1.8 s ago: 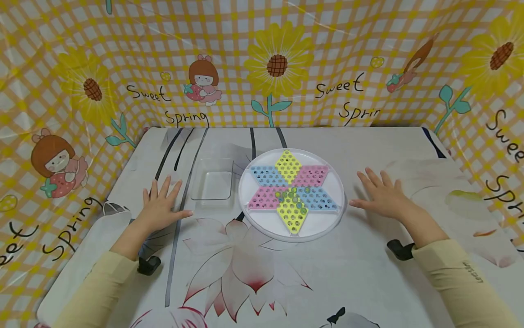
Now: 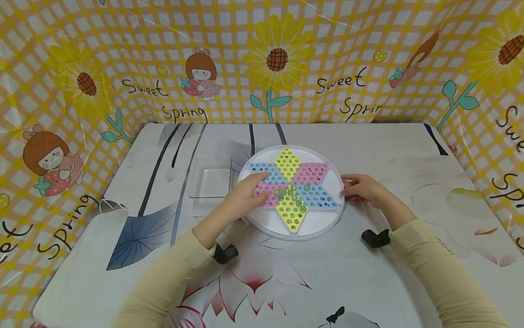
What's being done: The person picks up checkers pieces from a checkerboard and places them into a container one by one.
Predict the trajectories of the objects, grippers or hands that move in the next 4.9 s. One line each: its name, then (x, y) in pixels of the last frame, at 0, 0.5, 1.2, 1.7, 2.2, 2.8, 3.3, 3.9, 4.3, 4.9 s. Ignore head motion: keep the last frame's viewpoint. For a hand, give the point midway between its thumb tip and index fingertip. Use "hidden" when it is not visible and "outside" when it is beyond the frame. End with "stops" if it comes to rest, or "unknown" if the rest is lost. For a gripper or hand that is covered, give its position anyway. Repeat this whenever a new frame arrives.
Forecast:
yellow glass marble: (276, 192) (276, 192) (276, 193) (276, 192) (276, 192) (275, 187) (273, 182) (261, 171) (248, 165) (226, 160)
left hand: (283, 183) (287, 187) (291, 190) (292, 191) (292, 192) (291, 188) (289, 184) (277, 172) (264, 166) (244, 159)

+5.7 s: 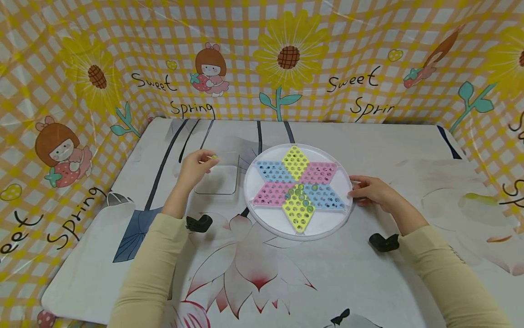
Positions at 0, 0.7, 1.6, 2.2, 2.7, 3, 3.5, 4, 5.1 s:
yellow glass marble: (215, 158) (208, 162) (235, 168) stops
left hand: (232, 157) (225, 161) (225, 162) (256, 163) (285, 179) (293, 186) (302, 196) stops

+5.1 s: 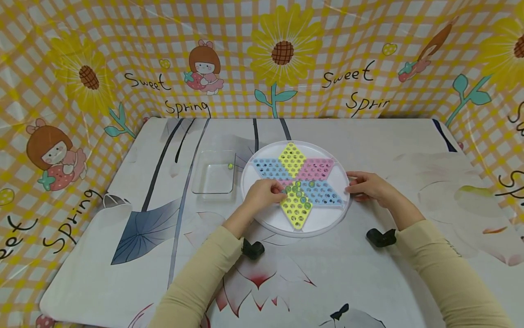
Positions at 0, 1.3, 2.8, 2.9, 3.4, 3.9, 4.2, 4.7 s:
blue glass marble: (284, 190) (264, 170) (215, 158) (213, 158) (210, 160) (228, 177) stops
left hand: (298, 194) (278, 171) (232, 160) (230, 160) (226, 162) (225, 161) (226, 161) (245, 159)

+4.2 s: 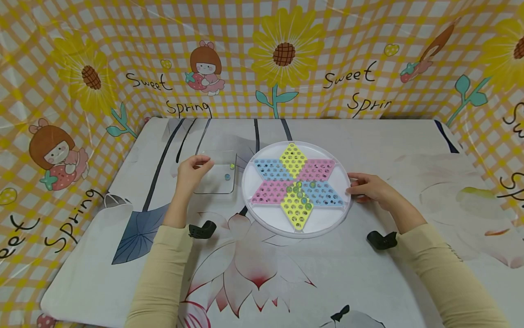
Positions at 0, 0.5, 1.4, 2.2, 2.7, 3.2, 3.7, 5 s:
green glass marble: (290, 190) (290, 190) (290, 190) (290, 189) (291, 189) (290, 188) (289, 183) (254, 160)
left hand: (227, 161) (246, 160) (293, 177) (303, 189) (303, 190) (303, 189) (302, 185) (269, 161)

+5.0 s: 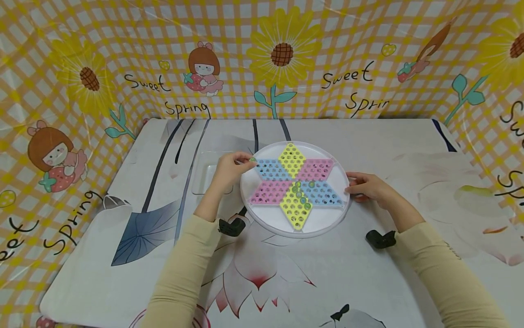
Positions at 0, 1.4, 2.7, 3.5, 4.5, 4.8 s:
green glass marble: (253, 160) (212, 156) (231, 171) stops
left hand: (269, 161) (229, 156) (229, 157) (291, 177) (309, 190) (309, 191)

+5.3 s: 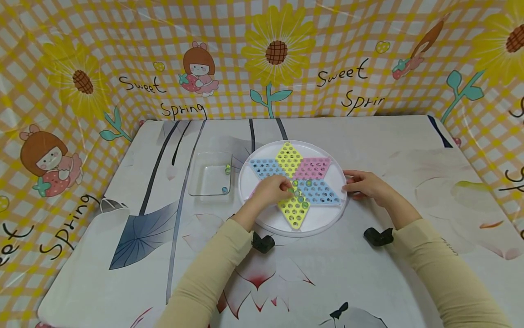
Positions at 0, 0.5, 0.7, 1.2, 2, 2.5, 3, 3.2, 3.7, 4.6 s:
green glass marble: (292, 189) (292, 188) (292, 187) (284, 182) (261, 166) (236, 160) (213, 162) (208, 164) (218, 182) (218, 182)
left hand: (305, 192) (305, 192) (305, 191) (299, 184) (276, 168) (253, 160) (230, 162) (225, 164) (225, 163) (287, 172)

